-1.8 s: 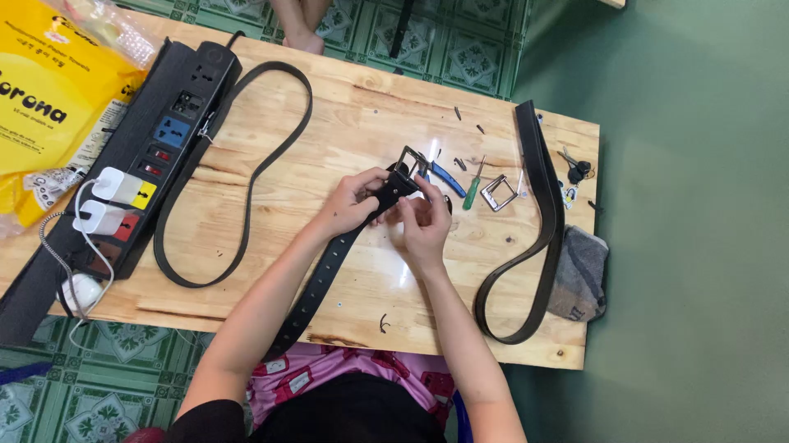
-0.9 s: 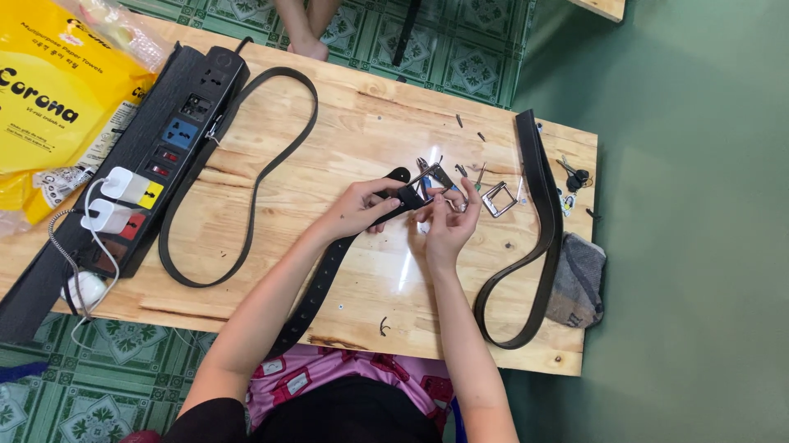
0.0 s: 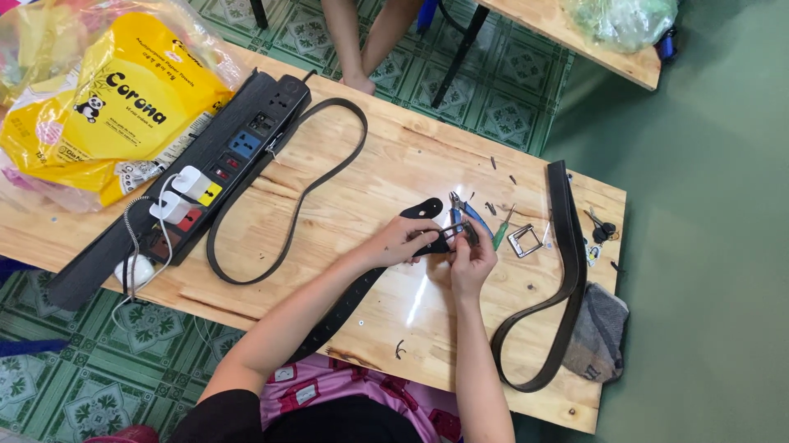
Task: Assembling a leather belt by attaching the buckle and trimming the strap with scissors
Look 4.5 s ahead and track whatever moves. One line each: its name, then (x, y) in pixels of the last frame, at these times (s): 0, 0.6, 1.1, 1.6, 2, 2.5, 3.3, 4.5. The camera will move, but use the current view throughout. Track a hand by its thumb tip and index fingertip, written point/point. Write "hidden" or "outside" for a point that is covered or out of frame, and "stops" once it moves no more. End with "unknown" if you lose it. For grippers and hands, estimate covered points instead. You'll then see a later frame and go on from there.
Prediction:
left hand: (436, 233)/(444, 238) (440, 250)/(443, 246) (430, 237)/(430, 228) (421, 241)/(424, 228) (422, 234)/(424, 221) (429, 235)/(428, 220) (418, 232)/(423, 215) (425, 226)/(428, 214)
right hand: (461, 234)/(466, 217) (460, 225)/(455, 230) (440, 237)/(444, 227) (434, 239)/(440, 229) (434, 234)/(456, 208) (422, 241)/(453, 205) (428, 245)/(454, 207) (428, 246)/(460, 210)

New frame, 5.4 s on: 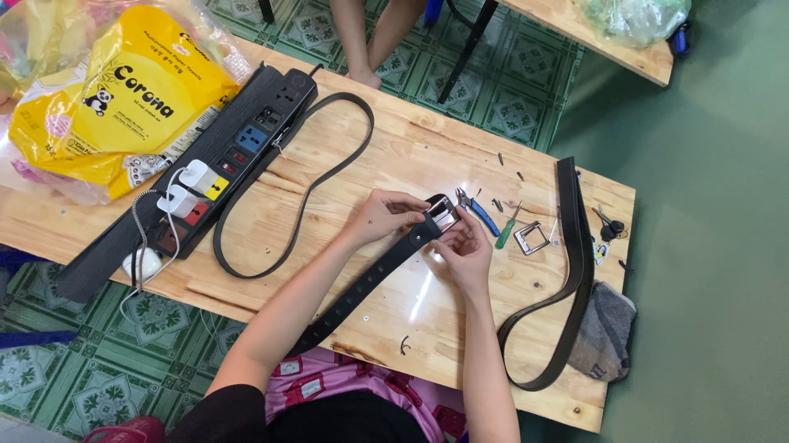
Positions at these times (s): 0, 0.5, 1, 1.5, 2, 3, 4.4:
right hand: (431, 243)/(461, 205) (430, 244)/(458, 207) (429, 241)/(454, 211) (442, 237)/(466, 211) (439, 234)/(455, 214) (440, 228)/(449, 223) (436, 232)/(446, 224)

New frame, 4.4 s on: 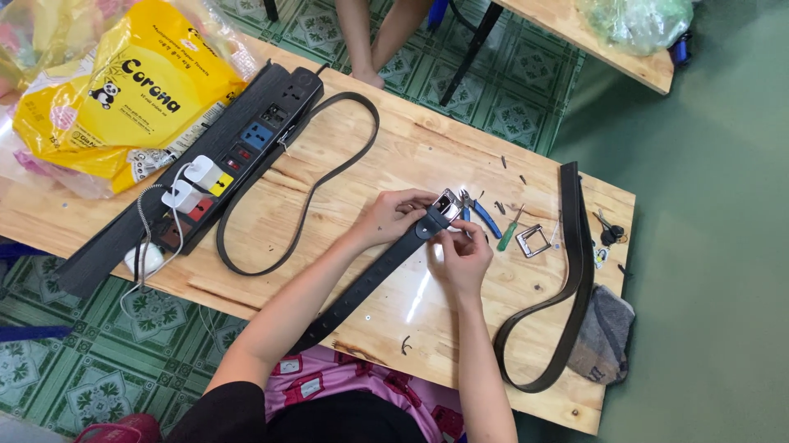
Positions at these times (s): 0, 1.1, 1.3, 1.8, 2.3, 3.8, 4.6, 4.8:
black leather belt with buckle: (378, 271) (382, 292) (382, 292) (390, 285) (387, 288) (369, 259) (377, 268) (378, 268)
left hand: (427, 210)/(437, 196) (446, 241)/(449, 238) (447, 240)/(450, 228) (447, 240)/(446, 230) (448, 254)/(447, 228) (417, 191)/(425, 175) (435, 210)/(433, 200) (431, 203)/(431, 199)
right hand: (440, 233)/(450, 225) (459, 225)/(451, 220) (463, 224)/(455, 219) (467, 221)/(458, 218) (469, 222)/(460, 219) (441, 231)/(441, 219) (435, 222)/(446, 216) (436, 223)/(447, 219)

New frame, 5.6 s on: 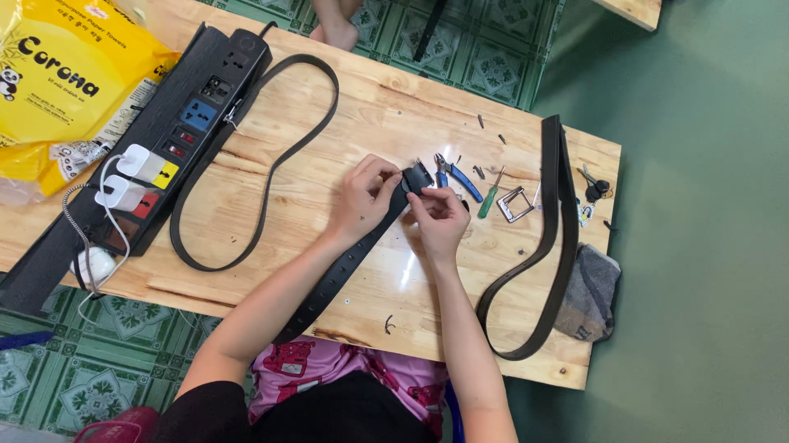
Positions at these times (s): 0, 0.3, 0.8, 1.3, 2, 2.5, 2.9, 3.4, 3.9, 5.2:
left hand: (399, 175)/(400, 178) (398, 173)/(401, 177) (402, 178)/(403, 181) (398, 173)/(398, 174) (401, 173)/(400, 178) (390, 167)/(390, 171) (382, 160)/(383, 165) (383, 162)/(386, 165) (394, 169)/(396, 170) (410, 189)/(402, 150)
right hand: (409, 195)/(422, 191) (416, 191)/(427, 181) (422, 194)/(418, 184) (426, 187)/(420, 180) (419, 190)/(416, 190) (416, 191)/(415, 191) (416, 191)/(417, 181) (408, 194)/(415, 178) (412, 191)/(409, 184) (413, 197)/(408, 201)

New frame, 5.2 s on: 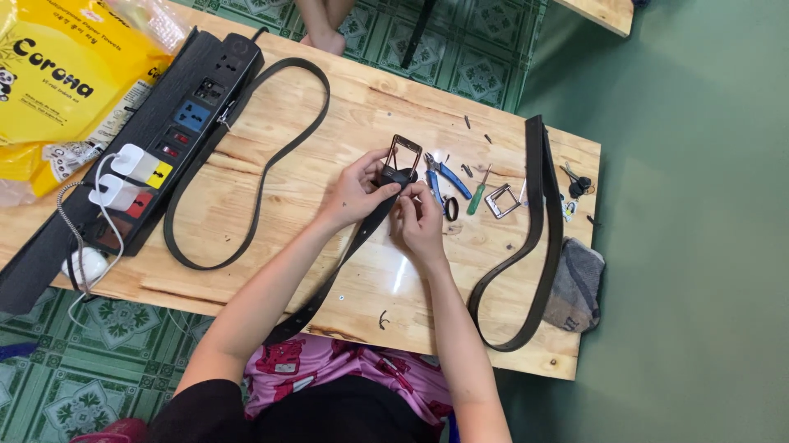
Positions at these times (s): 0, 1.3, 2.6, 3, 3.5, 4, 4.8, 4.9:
black leather belt with buckle: (354, 244) (352, 235) (354, 240) (354, 241) (355, 241) (353, 243) (330, 209) (331, 206)
left hand: (402, 186)/(393, 149) (390, 168)/(381, 140) (396, 184)/(396, 158) (396, 182)/(394, 156) (397, 181)/(393, 156) (394, 183)/(392, 159) (319, 136)/(330, 126) (323, 134)/(336, 127)
right hand: (405, 194)/(400, 197) (385, 201)/(382, 212) (399, 197)/(400, 199) (403, 196)/(398, 195) (403, 200)/(403, 195) (403, 200)/(402, 197) outside outside

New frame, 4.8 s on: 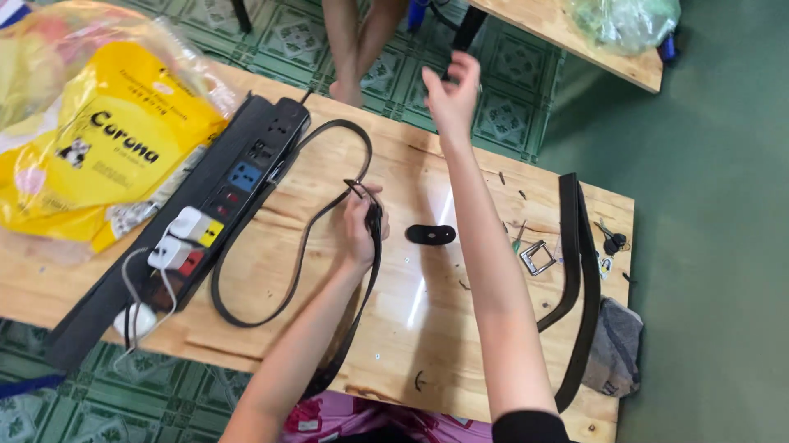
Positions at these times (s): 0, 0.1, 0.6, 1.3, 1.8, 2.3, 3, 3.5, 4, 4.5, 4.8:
black leather belt with buckle: (375, 271) (376, 268) (383, 269) (362, 288) (365, 305) (377, 314) (370, 293) stops
large black-handled scissors: hidden hidden hidden (498, 191) (506, 262) (482, 261) (465, 256) (452, 268) (460, 263) (447, 268) (434, 279)
left hand: (367, 200)/(377, 190) (371, 198)/(382, 190) (376, 208)/(387, 192) (390, 196)/(383, 202) (396, 240)/(402, 208) (423, 257)/(423, 228) (410, 212)/(406, 209) (403, 216)/(401, 218) (403, 230)/(403, 230) (399, 227)/(407, 223) (394, 225)/(399, 220)
right hand: (426, 70)/(452, 56) (422, 46)/(438, 24) outside (524, 217)/(514, 245) (494, 280)/(488, 284) (462, 271)/(472, 268) (448, 276)/(454, 278) (460, 281)/(443, 293) (464, 276)/(447, 286) (457, 281)/(437, 295) (448, 286)/(430, 309)

